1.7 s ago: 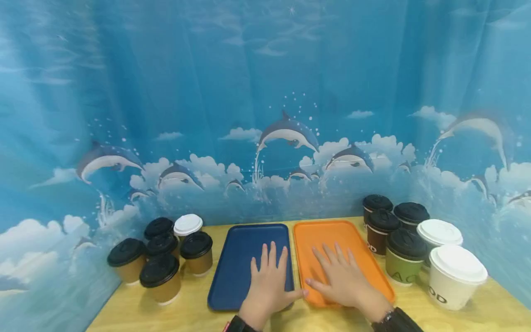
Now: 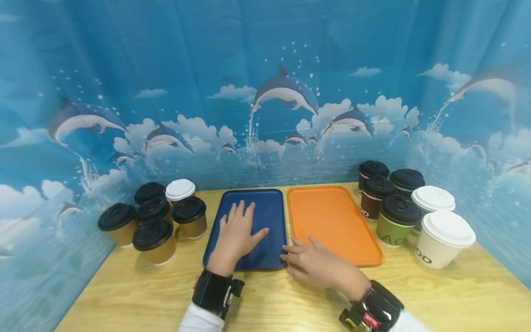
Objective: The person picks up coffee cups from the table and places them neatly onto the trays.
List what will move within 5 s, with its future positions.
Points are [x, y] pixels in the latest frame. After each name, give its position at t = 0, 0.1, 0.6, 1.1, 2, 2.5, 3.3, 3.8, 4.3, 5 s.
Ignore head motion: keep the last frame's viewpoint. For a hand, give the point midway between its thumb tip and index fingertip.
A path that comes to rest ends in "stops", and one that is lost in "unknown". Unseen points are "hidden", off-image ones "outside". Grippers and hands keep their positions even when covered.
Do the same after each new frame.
brown paper cup with black lid: [191, 217] [191, 217] [196, 214] [202, 213] [231, 208] [253, 207] [273, 187] stops
left hand: [258, 217] [242, 212] [202, 213] [205, 216] [230, 206] [251, 204] [268, 180] [271, 182] [272, 179] [264, 192]

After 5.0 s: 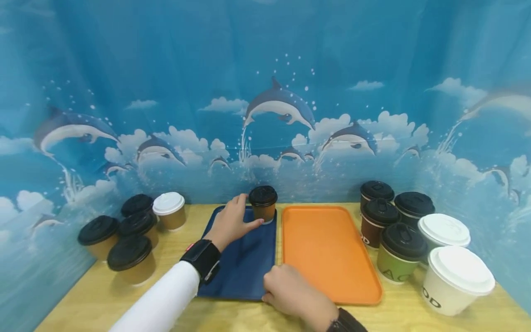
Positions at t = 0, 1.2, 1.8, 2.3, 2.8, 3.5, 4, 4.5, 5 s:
brown paper cup with black lid: [133, 259] [137, 258] [136, 259] [133, 262] [153, 251] [229, 225] [259, 221] [258, 225] [259, 227]
left hand: [254, 208] [135, 246] [134, 252] [134, 255] [156, 245] [230, 219] [260, 214] [260, 217] [260, 219]

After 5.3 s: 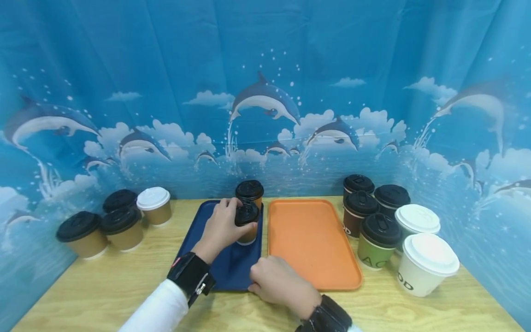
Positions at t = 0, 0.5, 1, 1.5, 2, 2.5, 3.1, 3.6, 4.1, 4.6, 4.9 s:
brown paper cup with black lid: [124, 228] [124, 228] [124, 228] [124, 228] [125, 228] [127, 228] [128, 233] [175, 239] [223, 255] [233, 253] [236, 256]
left hand: [247, 215] [248, 215] [236, 215] [190, 215] [120, 221] [118, 224] [121, 226] [173, 231] [223, 245] [234, 246] [237, 249]
right hand: [251, 292] [251, 292] [251, 291] [252, 292] [251, 292] [251, 293] [251, 292] [251, 292] [258, 273] stops

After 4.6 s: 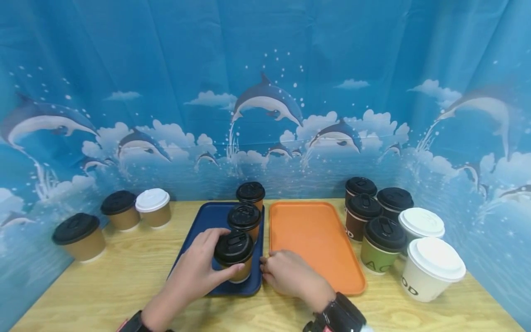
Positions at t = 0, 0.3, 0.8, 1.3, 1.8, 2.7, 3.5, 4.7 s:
brown paper cup with white lid: [154, 207] [154, 207] [154, 207] [154, 207] [154, 207] [151, 203] [158, 205] [208, 196]
left hand: [236, 249] [239, 253] [241, 256] [237, 256] [224, 250] [151, 209] [153, 199] [209, 189]

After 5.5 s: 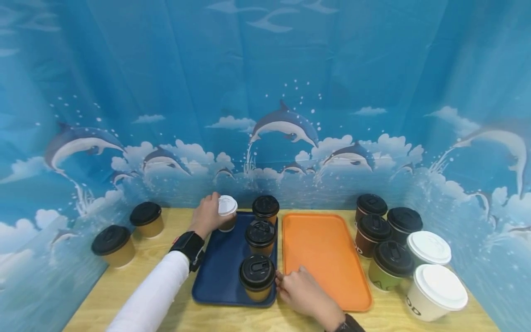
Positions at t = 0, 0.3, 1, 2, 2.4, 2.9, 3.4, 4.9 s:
brown paper cup with black lid: [114, 246] [114, 246] [114, 246] [116, 245] [116, 245] [137, 236] [209, 230] [220, 238]
left hand: [225, 207] [225, 207] [221, 207] [110, 236] [108, 242] [132, 233] [205, 226] [216, 231]

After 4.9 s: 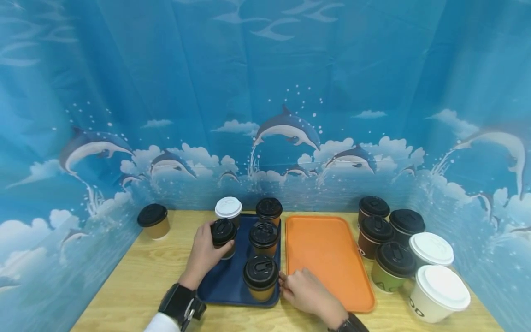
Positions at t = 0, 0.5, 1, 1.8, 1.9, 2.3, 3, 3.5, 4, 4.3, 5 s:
brown paper cup with black lid: [154, 221] [154, 221] [154, 221] [156, 220] [155, 220] [156, 221] [175, 243] [202, 269] [208, 270] [211, 275] [212, 275]
left hand: [221, 231] [212, 225] [164, 218] [150, 218] [150, 217] [150, 217] [170, 238] [198, 264] [206, 267] [209, 269] [210, 269]

